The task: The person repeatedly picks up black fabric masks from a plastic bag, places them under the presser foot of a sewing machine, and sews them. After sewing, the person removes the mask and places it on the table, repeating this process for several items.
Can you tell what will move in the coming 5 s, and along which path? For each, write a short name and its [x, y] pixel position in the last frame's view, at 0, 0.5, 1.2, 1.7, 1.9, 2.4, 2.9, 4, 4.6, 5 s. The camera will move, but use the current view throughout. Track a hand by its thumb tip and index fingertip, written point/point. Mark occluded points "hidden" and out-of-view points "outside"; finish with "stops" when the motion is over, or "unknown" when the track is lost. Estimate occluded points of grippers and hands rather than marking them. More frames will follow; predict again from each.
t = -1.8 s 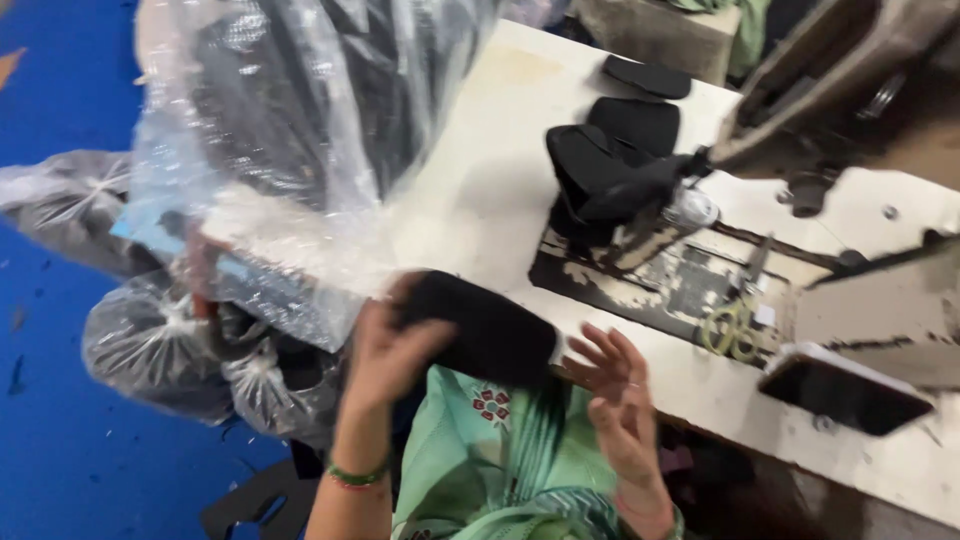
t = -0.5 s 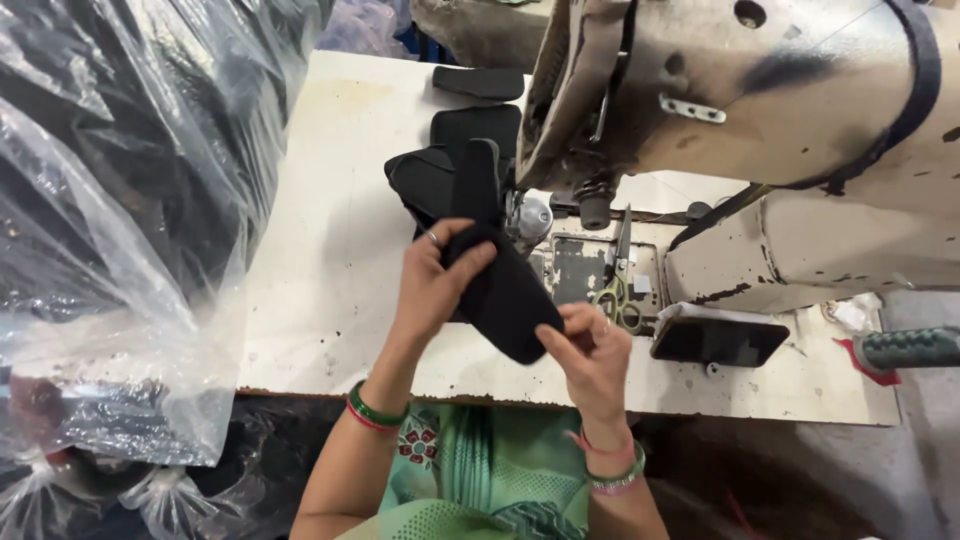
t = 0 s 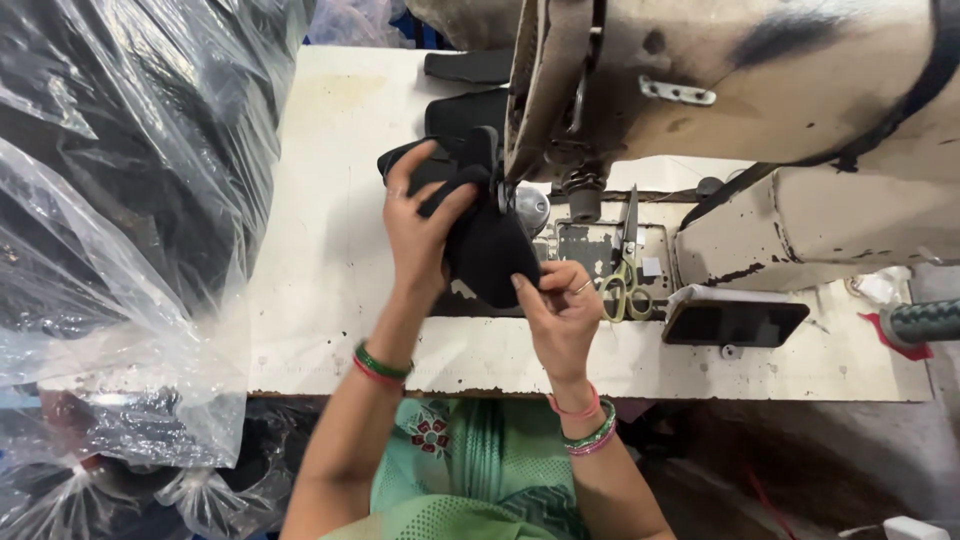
black fabric piece: [486, 240] [468, 230] [463, 221] [458, 213] [463, 203] [448, 200] [437, 220] [459, 262] [461, 248] [448, 214]
left hand: [466, 199]/[436, 158] [473, 278]/[478, 247] [473, 259]/[466, 210] [475, 257]/[464, 196] [479, 247]/[469, 187] [478, 242]/[453, 193] [478, 250]/[451, 209] [462, 297]/[434, 266] [475, 284]/[432, 259] [461, 248]/[416, 221]
right hand: [517, 281]/[537, 288] [509, 289]/[523, 293] [886, 269]/[944, 273] [799, 287]/[859, 276] [645, 327]/[662, 308] [522, 338]/[527, 319] [488, 259]/[485, 271] [501, 263]/[502, 256] [515, 253]/[537, 246] [837, 262]/[840, 265]

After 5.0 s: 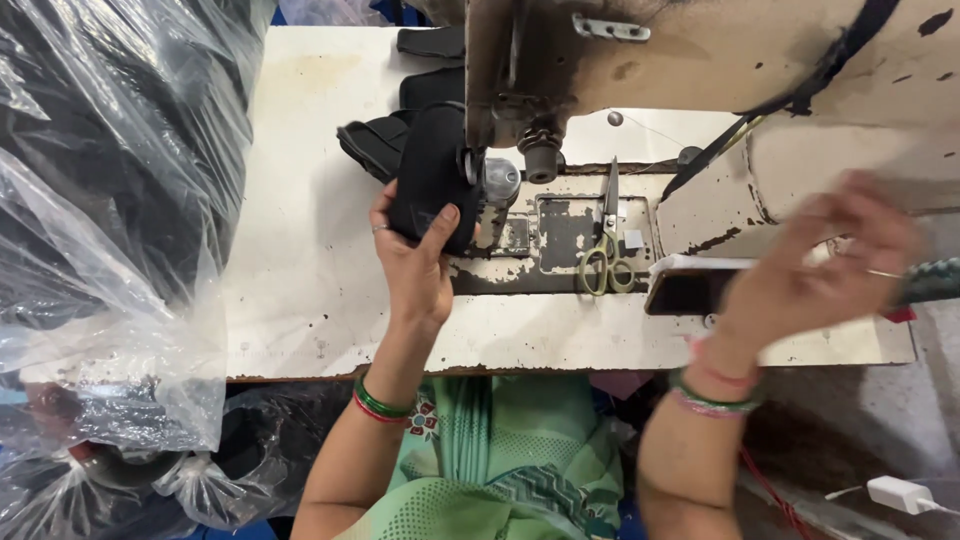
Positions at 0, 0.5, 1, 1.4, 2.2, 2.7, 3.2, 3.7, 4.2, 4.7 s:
black fabric piece: [437, 177] [436, 169] [460, 170] stops
black fabric piece: hidden hidden hidden hidden hidden hidden hidden [157, 363] [109, 417] [398, 336]
bunch of stitched black fabric pieces: [375, 144] [367, 144] [420, 94] [463, 107] stops
left hand: [448, 207]/[404, 184] [409, 174]/[382, 145] [409, 121]/[426, 111] [379, 293]/[374, 291] [95, 403]/[107, 395] [157, 289]/[118, 290] [129, 303]/[114, 294] [114, 399]/[96, 391] [95, 451]/[55, 465] [370, 411]/[330, 400]
right hand: [820, 199]/[822, 201] [830, 224]/[904, 208] [536, 344]/[534, 334] [536, 342]/[532, 328] [525, 337]/[521, 331] [546, 330]/[545, 324] [552, 335]/[552, 328] [546, 340]/[546, 332] [536, 346]/[534, 339] [472, 380]/[469, 341]

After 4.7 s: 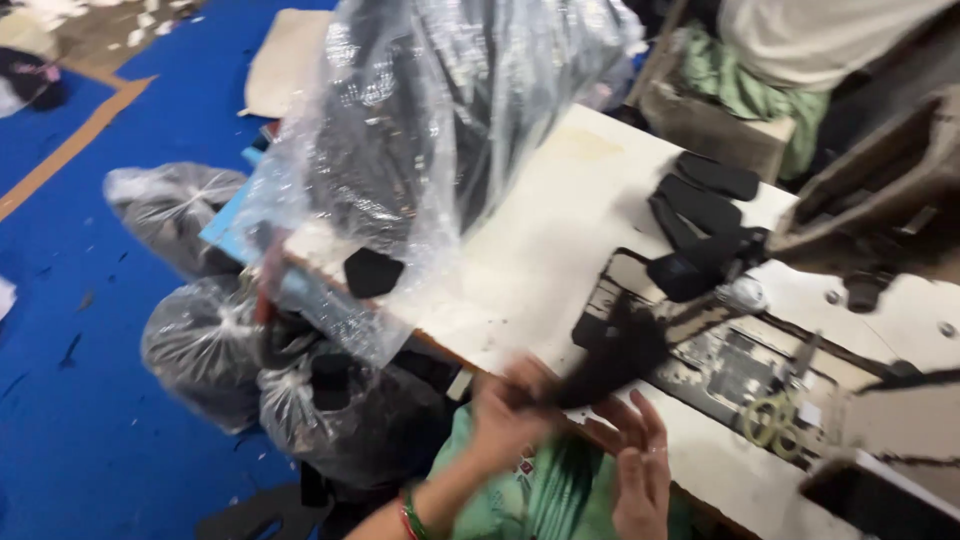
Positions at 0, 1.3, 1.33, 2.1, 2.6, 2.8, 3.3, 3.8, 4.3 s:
black fabric piece: [607, 364] [653, 461] [654, 462] [727, 320] [726, 270] [712, 273] [723, 271] [722, 266] [731, 252]
left hand: [545, 412]/[523, 383] [639, 425]/[635, 400] [641, 426]/[636, 400] [728, 271]/[715, 262] [714, 275]/[706, 244] [689, 308]/[696, 285] [715, 316]/[727, 271] [720, 305]/[728, 258] [723, 290]/[739, 241]
right hand: [619, 440]/[630, 404] [660, 515]/[682, 522] [663, 516]/[684, 521] [733, 379]/[760, 388] [707, 324]/[727, 339] [703, 329]/[728, 331] [776, 343]/[800, 330] outside [812, 454]/[827, 445]

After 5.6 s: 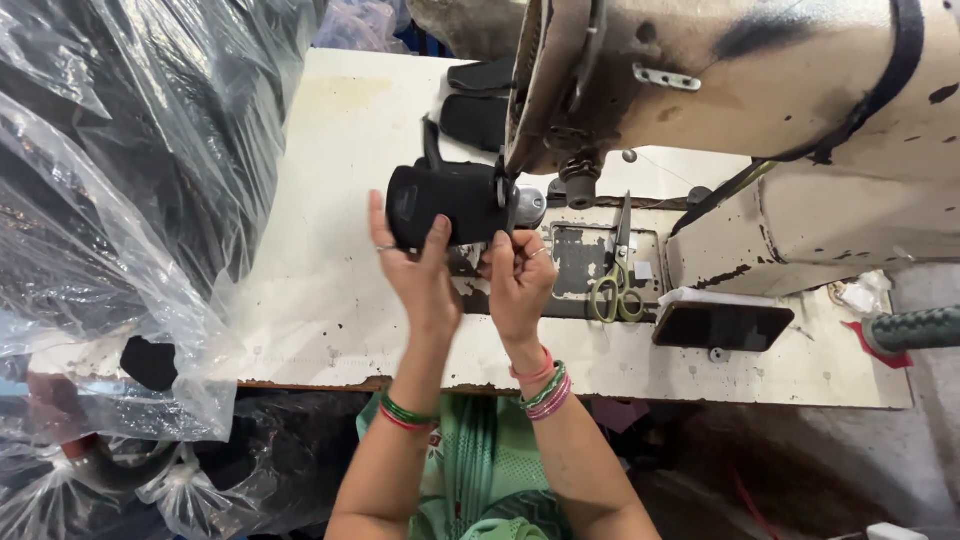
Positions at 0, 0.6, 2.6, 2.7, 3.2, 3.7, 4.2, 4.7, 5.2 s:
black fabric piece: [447, 206] [456, 246] [466, 193] stops
black fabric piece: [149, 363] [149, 363] [149, 363] [140, 343] outside [494, 396] [462, 402] [498, 350] [477, 204]
left hand: [447, 221]/[389, 187] [451, 266]/[426, 237] [136, 349]/[130, 346] [116, 361]/[95, 352] [51, 449]/outside [440, 411]/[411, 371] [417, 369]/[426, 360] [484, 312]/[480, 299] [480, 152]/[474, 139]
right hand: [503, 236]/[499, 250] [503, 245]/[491, 245] [698, 328]/[710, 321] [669, 333]/[678, 327] [544, 370]/[542, 358] [529, 394]/[525, 359] [518, 440]/[528, 412] [551, 392]/[561, 385] [511, 244]/[531, 246]

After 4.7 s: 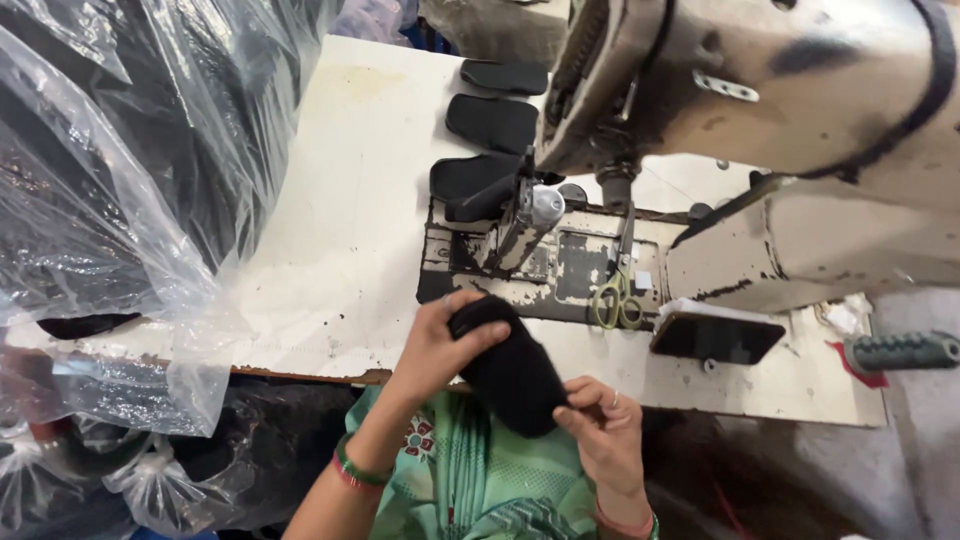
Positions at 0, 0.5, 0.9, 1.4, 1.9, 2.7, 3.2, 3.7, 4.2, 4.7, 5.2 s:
black fabric piece: [509, 366] [496, 219] [489, 209] [486, 197] [493, 189] [471, 190] [467, 210] [458, 210] [476, 245] [489, 252] [488, 232]
left hand: [502, 329]/[497, 316] [504, 172]/[498, 158] [503, 251]/[498, 219] [503, 244]/[500, 185] [510, 238]/[504, 177] [490, 225]/[475, 178] [502, 243]/[478, 200] [439, 222]/[389, 188] [468, 272]/[444, 245] [478, 282]/[459, 260] [487, 265]/[453, 243]
right hand: [559, 410]/[569, 403] [527, 263]/[547, 266] [512, 273]/[535, 262] [823, 260]/[823, 250] [880, 281]/[925, 279] [513, 300]/[516, 281] [515, 252]/[509, 257] [524, 228]/[518, 247] [517, 245]/[511, 240] [524, 243]/[548, 238] [547, 241]/[577, 226]

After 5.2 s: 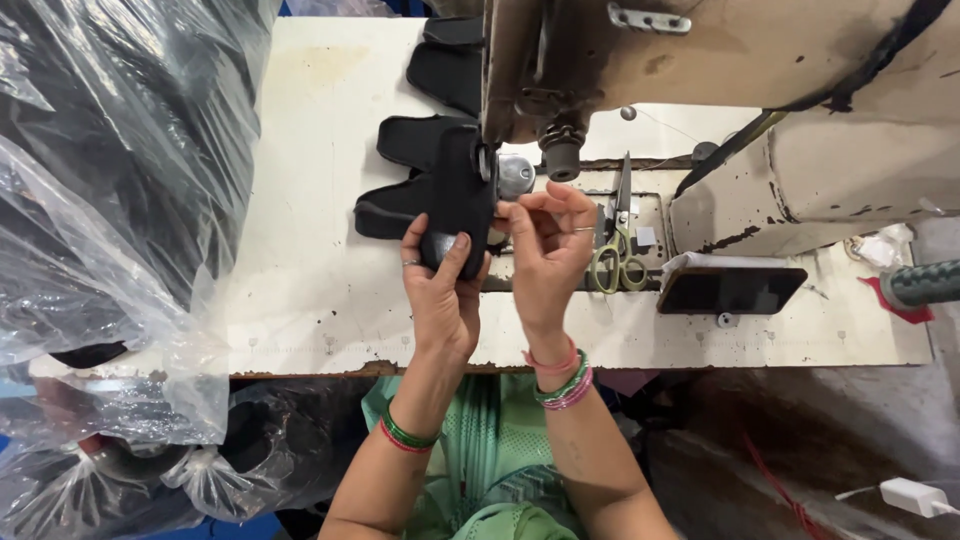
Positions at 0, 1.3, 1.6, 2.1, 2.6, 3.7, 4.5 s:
black fabric piece: [458, 202] [437, 206] [437, 206] [437, 206] [437, 206] hidden hidden
black fabric piece: [89, 354] [89, 354] [96, 359] outside [496, 389] [481, 192] [478, 176]
left hand: [462, 239]/[426, 218] [70, 402]/[61, 394] [100, 354]/[18, 375] [20, 479]/outside [467, 403]/[461, 363] [480, 136]/[480, 115] [446, 146]/[432, 108]
right hand: [517, 207]/[549, 187] [688, 322]/[700, 318] [621, 310]/[623, 302] [565, 351]/[567, 335] [531, 399]/[546, 382] [519, 228]/[546, 224] [516, 216]/[538, 205]

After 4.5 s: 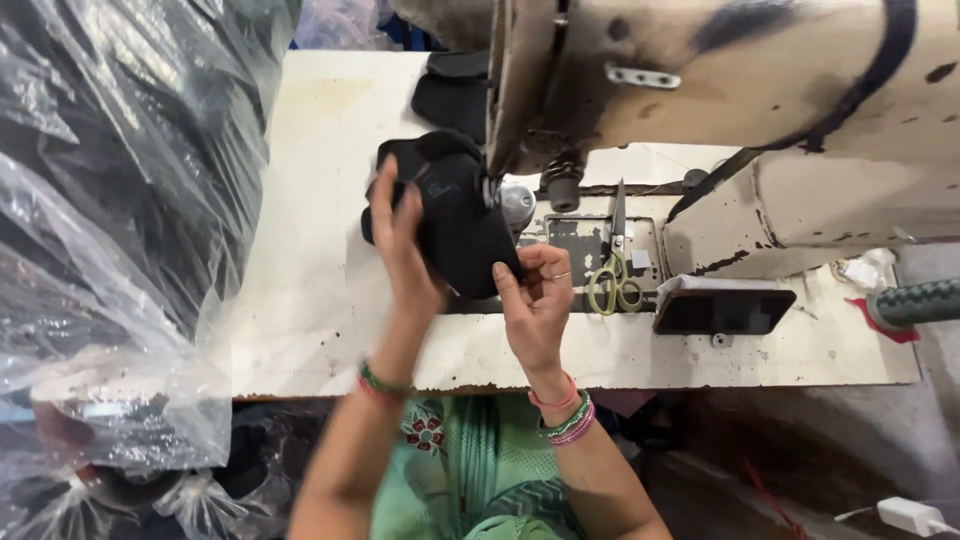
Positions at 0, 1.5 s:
black fabric piece: [462, 225] [462, 182]
left hand: [429, 203]/[415, 168] [485, 236]/[472, 168]
right hand: [498, 264]/[519, 254] [577, 372]/[578, 363]

